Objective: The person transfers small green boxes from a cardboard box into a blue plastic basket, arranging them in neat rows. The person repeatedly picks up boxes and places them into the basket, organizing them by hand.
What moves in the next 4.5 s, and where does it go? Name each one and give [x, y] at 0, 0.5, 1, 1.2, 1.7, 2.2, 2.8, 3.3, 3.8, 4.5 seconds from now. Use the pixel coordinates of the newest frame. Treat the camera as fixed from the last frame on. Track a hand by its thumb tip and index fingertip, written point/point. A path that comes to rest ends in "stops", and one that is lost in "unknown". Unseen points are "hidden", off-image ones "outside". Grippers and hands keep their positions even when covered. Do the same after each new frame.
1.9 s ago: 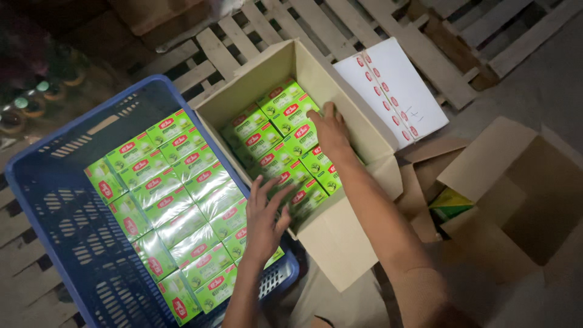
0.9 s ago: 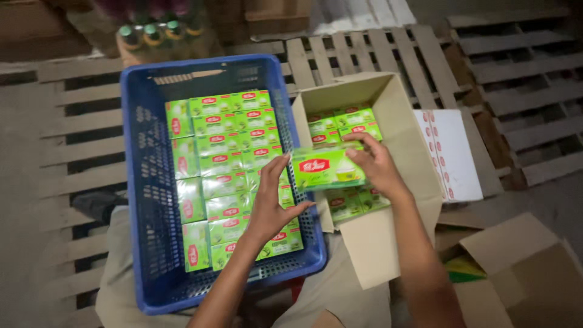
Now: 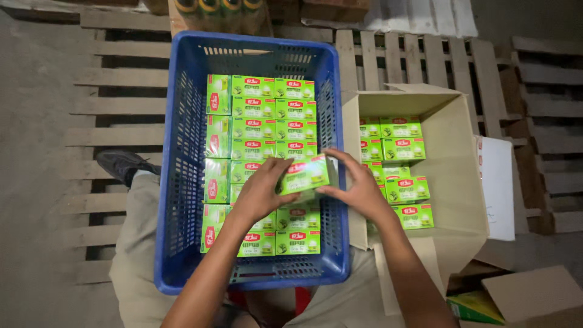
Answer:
green tea box: [304, 176] [296, 111] [303, 84] [302, 81] [299, 79] stops
left hand: [297, 198]/[293, 161] [279, 133]/[294, 101] [278, 95]/[306, 72] [274, 96]/[304, 73] [278, 104]/[303, 74] [292, 109]/[309, 79] [358, 127]/[357, 101] [366, 174]/[373, 137] [367, 171]/[377, 133] [370, 172]/[377, 134]
right hand: [318, 194]/[325, 152] [328, 164]/[337, 140] [329, 164]/[334, 146] [331, 162]/[335, 145] [331, 162]/[334, 146] [332, 160]/[334, 146] [348, 159]/[345, 153] [401, 218]/[392, 204] [420, 194]/[410, 175] [415, 180]/[405, 173]

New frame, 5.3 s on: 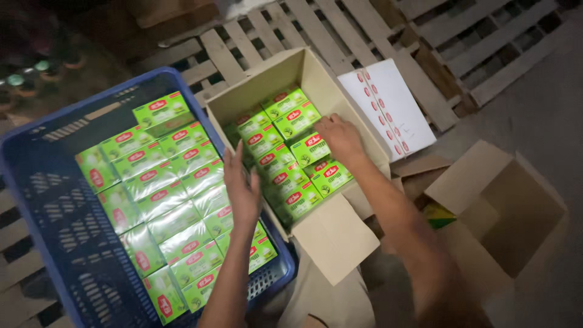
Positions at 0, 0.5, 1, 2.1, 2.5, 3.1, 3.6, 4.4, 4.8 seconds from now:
green tea box: [314, 147] [283, 137] [198, 220] [112, 174] [117, 142] [114, 138] stops
left hand: [254, 172]/[241, 143] [234, 211]/[202, 181] [200, 249]/[157, 213] [112, 194]/[95, 164] [122, 157]/[109, 127] [145, 151]/[118, 122] [157, 138]/[130, 126] [201, 157]/[192, 158] [204, 192]/[207, 188]
right hand: [335, 156]/[320, 132] [306, 159]/[301, 113] [231, 230]/[207, 192] [211, 218]/[205, 196] [219, 216]/[209, 197] [216, 214]/[212, 198] [219, 211]/[217, 196] [222, 211]/[217, 202] [222, 225]/[210, 214]

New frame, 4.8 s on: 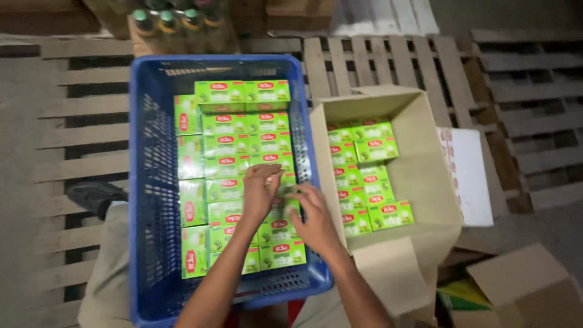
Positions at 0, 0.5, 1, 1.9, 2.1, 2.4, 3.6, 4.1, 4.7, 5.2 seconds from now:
green tea box: [376, 149] [376, 149] [373, 149] [374, 153] [375, 156] [385, 159] [275, 173] [261, 127] [266, 112] [266, 113]
left hand: [282, 174]/[284, 171] [351, 174]/[343, 140] [343, 177]/[352, 143] [343, 178]/[345, 139] [337, 178]/[339, 136] [346, 177]/[339, 142] [270, 191]/[269, 158] [250, 142]/[257, 115] [262, 128]/[267, 100] [261, 122]/[267, 98]
right hand: [293, 210]/[287, 196] [387, 180]/[384, 161] [386, 167]/[383, 143] [387, 155]/[381, 146] [390, 159]/[382, 149] [392, 179]/[399, 153] [286, 201]/[294, 162] [287, 196]/[292, 171] stops

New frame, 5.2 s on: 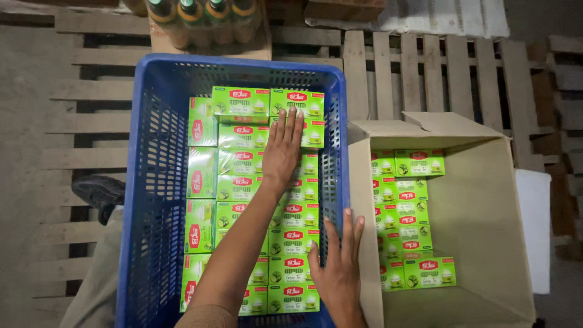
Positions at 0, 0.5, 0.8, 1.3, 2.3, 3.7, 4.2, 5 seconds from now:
green tea box: [383, 218] [383, 218] [383, 218] [383, 218] [383, 218] [383, 224] [440, 237] [259, 243]
left hand: [290, 141]/[301, 115] [298, 207]/[298, 169] [290, 312]/[284, 268] outside/[254, 326] outside/[283, 306] outside/[272, 309] [275, 325]/[280, 296] [232, 275]/[232, 226]
right hand: [316, 247]/[325, 222] [320, 252]/[327, 227] [312, 272]/[310, 252] outside [439, 284]/[444, 266] [388, 223]/[407, 207] [472, 247]/[498, 238] [308, 229]/[304, 211]

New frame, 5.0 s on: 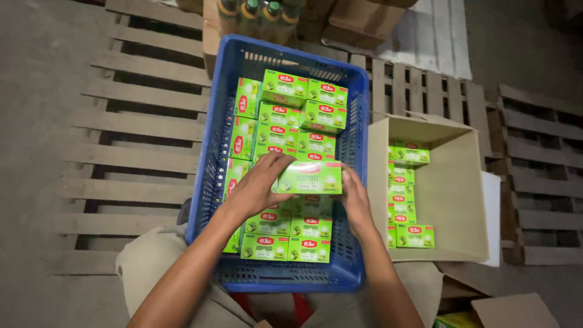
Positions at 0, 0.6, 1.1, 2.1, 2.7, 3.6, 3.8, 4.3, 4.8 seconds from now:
green tea box: [310, 178] [284, 109] stops
left hand: [290, 197]/[295, 159] [262, 124]/[273, 95] [250, 125]/[283, 92] [288, 125]/[292, 77] [287, 124]/[295, 81] [289, 122]/[300, 81] [288, 123]/[300, 82] [297, 137]/[305, 90] [321, 220]/[328, 196]
right hand: [345, 173]/[338, 164] [330, 218]/[328, 206] [328, 220]/[327, 206] [324, 137]/[328, 101] [316, 129]/[322, 93] [315, 129]/[317, 90] [314, 129]/[318, 92] [318, 131]/[334, 101] [390, 258]/[382, 258]

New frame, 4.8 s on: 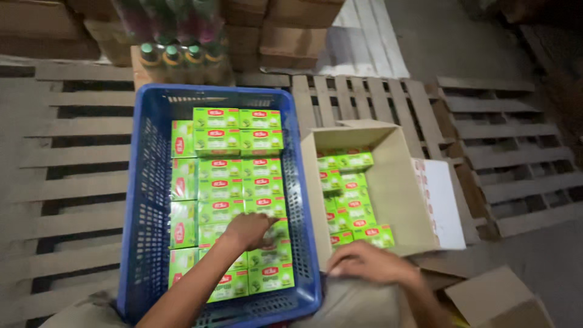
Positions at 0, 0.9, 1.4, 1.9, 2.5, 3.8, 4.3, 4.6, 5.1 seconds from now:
green tea box: [336, 221] [329, 221] [330, 220] [354, 201] [305, 212] [264, 163] stops
left hand: [273, 246]/[278, 219] [328, 255]/[329, 220] [335, 264]/[331, 220] [335, 256]/[334, 220] [277, 244]/[270, 201] [258, 170]/[272, 150] stops
right hand: [334, 271]/[329, 273] [335, 206]/[346, 208] [344, 235]/[336, 204] [363, 222]/[372, 194] [313, 237]/[321, 201] [294, 208]/[303, 181] [290, 212]/[294, 185] [292, 212]/[294, 187] [300, 209]/[299, 192]

